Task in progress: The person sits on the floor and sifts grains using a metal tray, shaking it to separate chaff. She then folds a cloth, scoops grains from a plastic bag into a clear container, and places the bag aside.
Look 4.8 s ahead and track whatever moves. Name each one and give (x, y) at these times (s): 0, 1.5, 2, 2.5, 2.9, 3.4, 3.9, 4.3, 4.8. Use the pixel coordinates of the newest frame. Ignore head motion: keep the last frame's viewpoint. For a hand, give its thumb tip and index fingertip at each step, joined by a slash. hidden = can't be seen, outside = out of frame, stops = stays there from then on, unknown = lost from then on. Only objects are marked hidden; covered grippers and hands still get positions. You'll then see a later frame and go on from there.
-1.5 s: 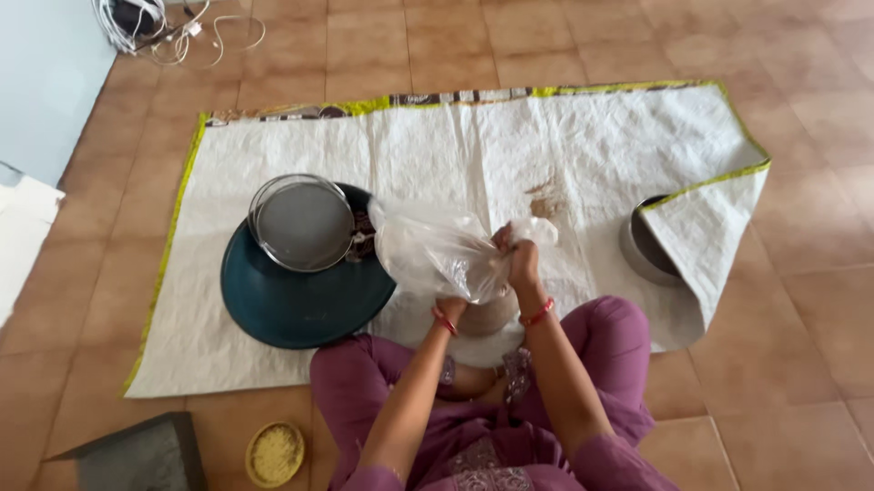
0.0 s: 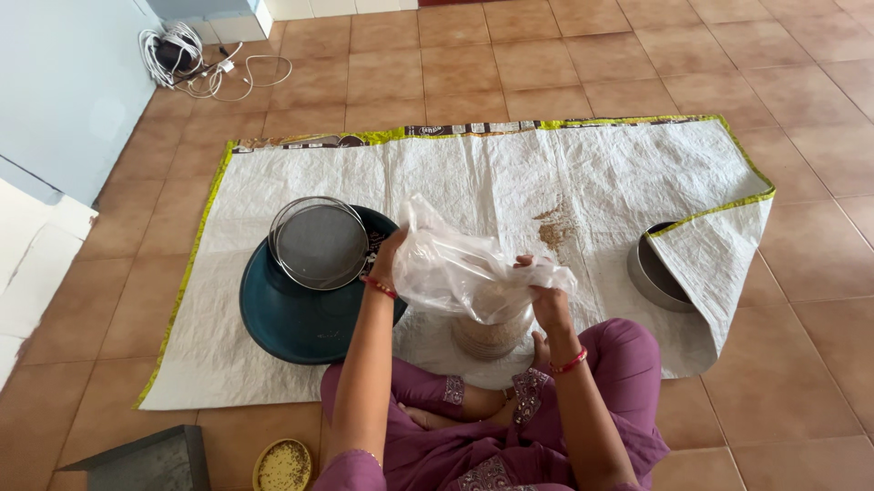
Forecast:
translucent plastic bag: (464, 269) (456, 272) (451, 263) (447, 257) (454, 265) (452, 258) (452, 250) (450, 254) (449, 245)
left hand: (418, 233)/(426, 226) (371, 237)/(373, 227) (366, 220)/(366, 214) (354, 229)/(363, 205) (386, 239)/(378, 220) (354, 229)/(355, 217) (345, 234)/(352, 219) (340, 228)/(346, 220) (344, 212)/(356, 207)
right hand: (537, 272)/(526, 264) (563, 268)/(561, 260) (560, 257)/(560, 252) (558, 255)/(557, 249) (551, 254)/(551, 244) (567, 231)/(561, 231) (578, 223)/(572, 221) (577, 222)/(569, 224) (576, 230)/(583, 211)

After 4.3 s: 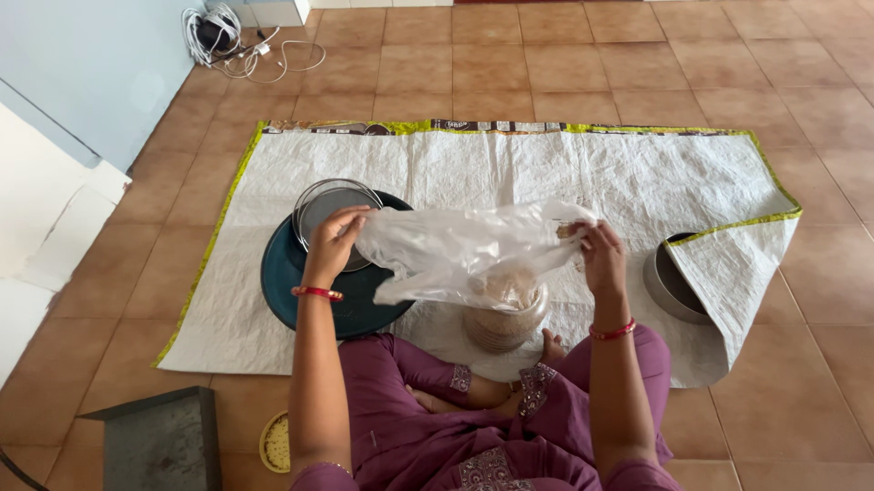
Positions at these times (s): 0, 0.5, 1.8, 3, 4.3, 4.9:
translucent plastic bag: (467, 250) (467, 240) (526, 235) (595, 203) (506, 197) (470, 216)
left hand: (363, 217)/(369, 211) (368, 201)/(379, 198) (451, 194)/(463, 177) (516, 240)/(520, 233) (482, 218)/(492, 211) (454, 222)/(467, 216)
right hand: (596, 226)/(588, 228) (595, 234)/(602, 216) (555, 212)/(549, 212) (629, 213)/(629, 201) (556, 247)/(561, 239) (537, 289)/(526, 275)

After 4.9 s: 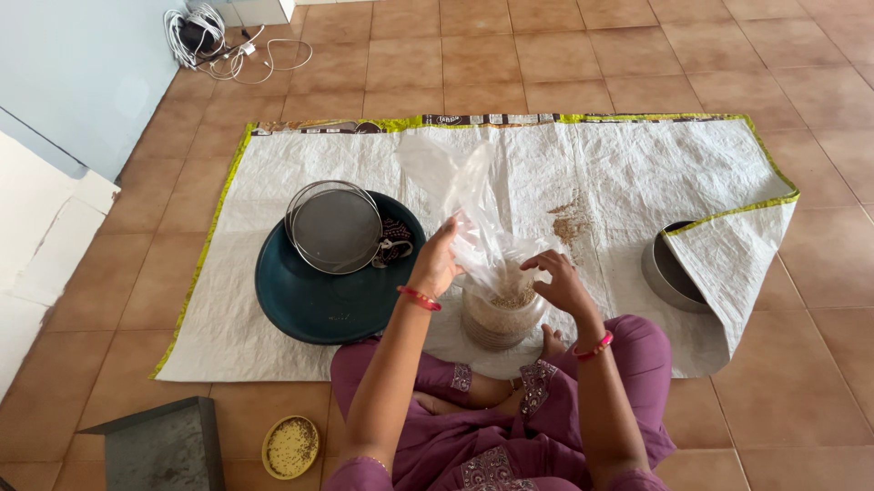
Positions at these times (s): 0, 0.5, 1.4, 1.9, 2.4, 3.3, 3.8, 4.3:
translucent plastic bag: (467, 211) (447, 228) (436, 236) (438, 244) (443, 251) (392, 256) (320, 299) (344, 271)
left hand: (451, 219)/(464, 212) (423, 231)/(433, 223) (460, 276)/(431, 246) (483, 288)/(460, 268) (481, 299)/(451, 260) (363, 278)/(335, 267) (262, 327)/(231, 329) (369, 295)/(345, 284)
right hand: (536, 284)/(525, 269) (541, 280)/(539, 276) (538, 278)/(539, 274) (522, 283)/(527, 277) (525, 272)/(533, 275) (526, 260)/(530, 260) (530, 264)/(531, 264) (519, 266)/(522, 260)

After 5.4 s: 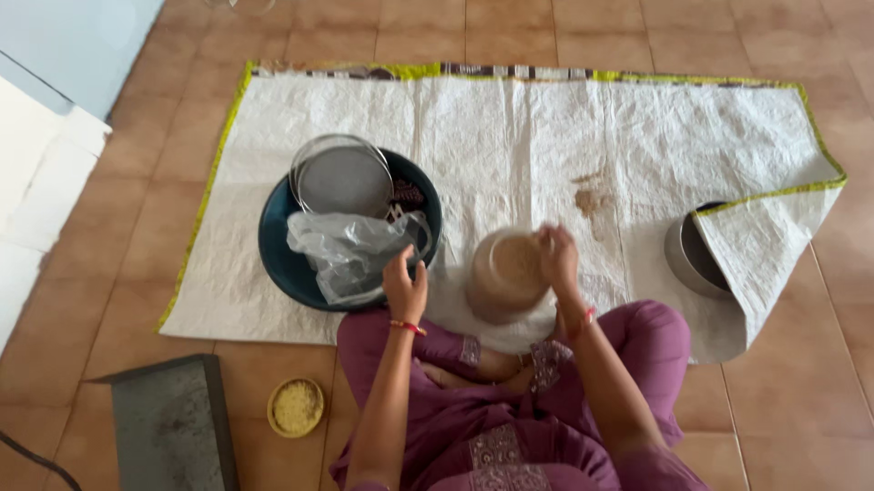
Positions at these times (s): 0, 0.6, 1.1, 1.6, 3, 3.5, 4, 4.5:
round yellow lid: (295, 406) (295, 406) (305, 405) (300, 411) (653, 218) (640, 177) (642, 199) (647, 215)
left hand: (421, 265)/(411, 249) (384, 297)/(373, 284) (299, 421)/(287, 432) (304, 425)/(300, 439) (556, 252)/(533, 232) (548, 253)/(529, 234) (547, 252)/(530, 234) (542, 248)/(528, 233)
right hand: (542, 232)/(537, 233) (536, 233)/(533, 231) (508, 240)/(531, 207) (524, 246)/(538, 226) (672, 236)/(669, 230) (643, 201)/(642, 187) (643, 217)/(647, 206) (642, 233)/(644, 224)

